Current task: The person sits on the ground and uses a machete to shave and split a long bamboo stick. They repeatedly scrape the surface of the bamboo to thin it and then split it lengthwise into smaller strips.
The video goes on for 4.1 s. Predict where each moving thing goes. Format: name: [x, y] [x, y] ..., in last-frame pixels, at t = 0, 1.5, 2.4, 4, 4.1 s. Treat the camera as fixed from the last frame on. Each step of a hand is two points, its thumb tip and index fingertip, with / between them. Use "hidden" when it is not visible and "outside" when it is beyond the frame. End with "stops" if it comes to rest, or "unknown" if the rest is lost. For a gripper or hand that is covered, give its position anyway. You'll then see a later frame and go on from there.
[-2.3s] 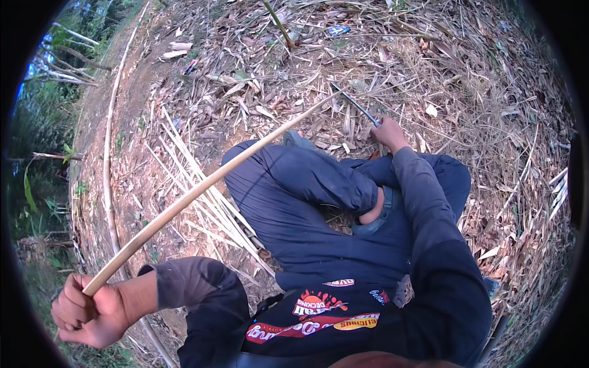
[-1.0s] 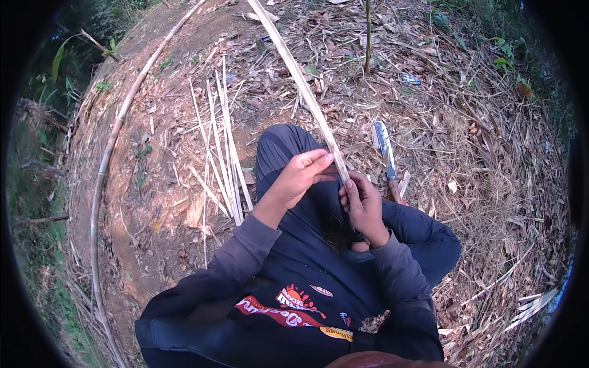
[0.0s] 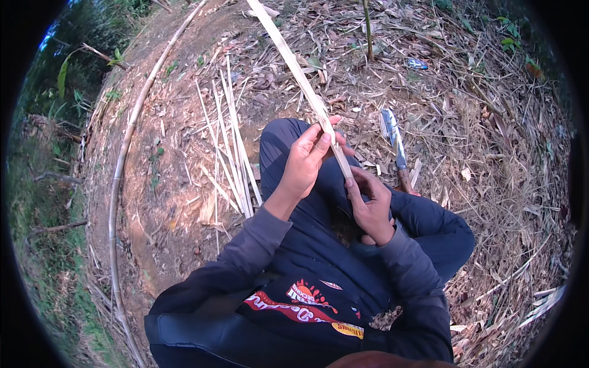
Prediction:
long pale bamboo strip: [291, 61] [400, 143] [400, 159] [417, 146] [408, 137]
machete: [397, 145] [346, 166] [419, 122] [544, 129] [554, 149]
left hand: [327, 132]/[336, 116] [369, 181]/[373, 200] [363, 206]/[362, 223] [322, 218]/[315, 224] [323, 212]/[316, 220]
right hand: [350, 180]/[351, 169] [361, 200]/[396, 182] [423, 166]/[443, 178] [542, 140]/[537, 162] [546, 153]/[535, 170]

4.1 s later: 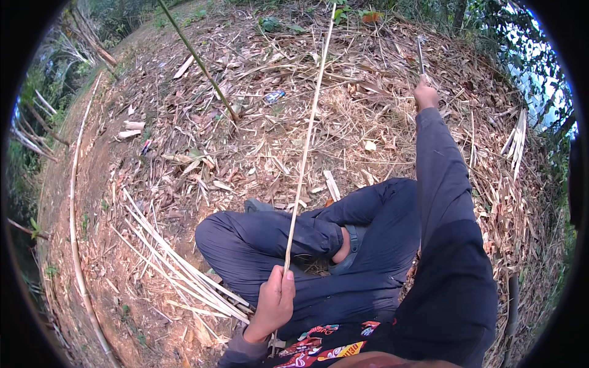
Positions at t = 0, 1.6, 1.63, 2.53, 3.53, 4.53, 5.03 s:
long pale bamboo strip: [303, 166] [318, 199] [315, 197] [322, 213] [315, 199] [322, 207] [223, 153]
machete: [421, 63] [325, 132] [315, 145] [348, 133] [313, 146] [359, 113] [356, 126]
left hand: [286, 269]/[287, 278] [308, 256]/[308, 264] [309, 256]/[309, 263] [294, 299]/[292, 307] [304, 240]/[311, 251] [282, 290]/[286, 302] [237, 213]/[248, 212]
right hand: [417, 72]/[418, 91] [344, 155]/[364, 151] [340, 160]/[361, 156] [366, 141]/[383, 137] [329, 173]/[345, 166] [376, 132]/[390, 134] [368, 147]/[375, 154]

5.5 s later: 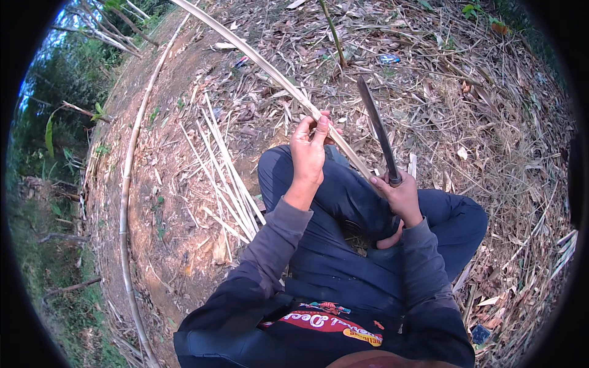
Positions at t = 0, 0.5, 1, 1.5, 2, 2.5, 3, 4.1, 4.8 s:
long pale bamboo strip: [274, 74] [252, 101] [250, 116] [292, 169] [358, 187] [368, 195] [375, 202] [381, 203] [373, 192]
machete: [381, 136] [411, 134] [432, 133] [468, 130] [326, 192] [380, 143] [377, 158] [402, 146] [420, 130]
left hand: [323, 117]/[328, 113] [315, 131]/[324, 129] [274, 146]/[263, 118] [283, 183]/[273, 195] [352, 206]/[352, 221] [360, 211]/[358, 227] [373, 213]/[370, 228] [375, 217]/[371, 231] [365, 211]/[358, 227]
right hand: [373, 179]/[386, 183] [388, 173]/[400, 174] [403, 170]/[414, 168] [437, 151]/[436, 159] [366, 198]/[374, 194] [409, 170]/[416, 170] [406, 186]/[414, 184] [428, 174]/[437, 175] [438, 162]/[446, 164]

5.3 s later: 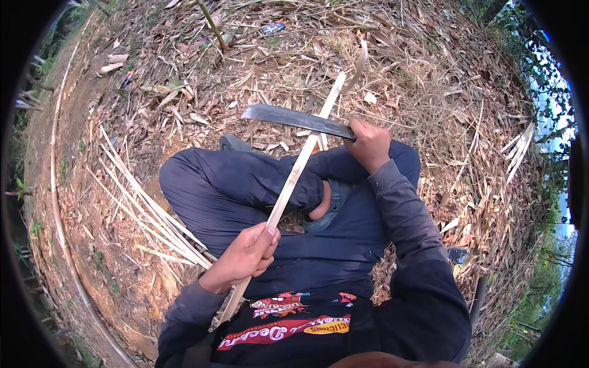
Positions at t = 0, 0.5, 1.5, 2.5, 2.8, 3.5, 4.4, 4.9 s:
long pale bamboo strip: [288, 189] [266, 173] [266, 157] [292, 172] [292, 169] [256, 156] [288, 149] [284, 156]
machete: [309, 122] [353, 92] [287, 119] [306, 78] [331, 68] [351, 84] [241, 183] [289, 102]
left hand: [275, 229]/[273, 244] [255, 208]/[257, 223] [258, 183]/[264, 202] [276, 219]/[275, 233] [270, 226]/[270, 240] [234, 190]/[249, 213] [278, 188]/[280, 207] [272, 188]/[271, 207]
right hand: [343, 133]/[355, 130] [372, 114]/[378, 112] [324, 133]/[331, 131] [336, 108]/[346, 112] [357, 98]/[366, 102] [365, 111]/[375, 115] [299, 169]/[303, 165] [336, 118]/[345, 120]

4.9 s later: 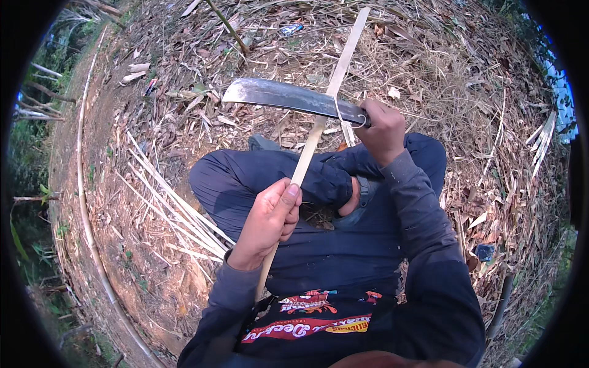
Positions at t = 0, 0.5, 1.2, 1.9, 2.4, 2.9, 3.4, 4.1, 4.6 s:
long pale bamboo strip: [307, 154] [315, 168] [318, 152] [317, 168] [309, 170] [262, 165] [299, 148] [319, 161] [312, 163]
machete: [308, 101] [408, 60] [283, 174] [328, 92] [334, 88] [415, 71] [293, 127] [361, 66] [296, 145]
left hand: [297, 184]/[297, 203] [292, 212]/[293, 228] [298, 184]/[299, 217] [296, 193]/[297, 223] [290, 199]/[288, 229] [251, 204]/[263, 228] [292, 176]/[299, 187] [305, 193]/[309, 211] [309, 180]/[312, 197]
right hand: [356, 113]/[364, 115] [401, 94]/[405, 105] [330, 151]/[335, 149] [349, 126]/[356, 128] [355, 121]/[363, 121] [400, 91]/[402, 99] [329, 140]/[339, 141] [369, 99]/[376, 105] [340, 140]/[346, 141]

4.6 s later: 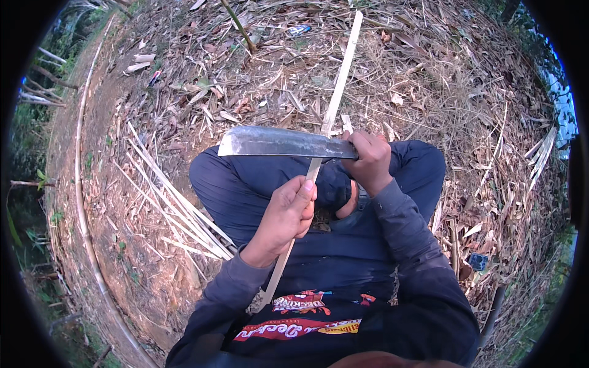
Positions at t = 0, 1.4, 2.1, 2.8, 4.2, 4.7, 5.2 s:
long pale bamboo strip: [316, 163] [302, 163] [283, 175] [214, 121] [68, 154] [85, 180] [246, 215]
machete: [299, 144] [290, 130] [381, 75] [360, 106] [360, 107] [361, 87] [206, 249]
left hand: [311, 179]/[313, 197] [299, 180]/[300, 197] [277, 197]/[280, 211] [209, 136]/[222, 148] unknown
right hand: [344, 142]/[349, 144] [328, 141]/[335, 137] [392, 100]/[398, 104] [378, 121]/[385, 119] [378, 120]/[386, 117] [377, 106]/[386, 110] [271, 236]/[277, 222]

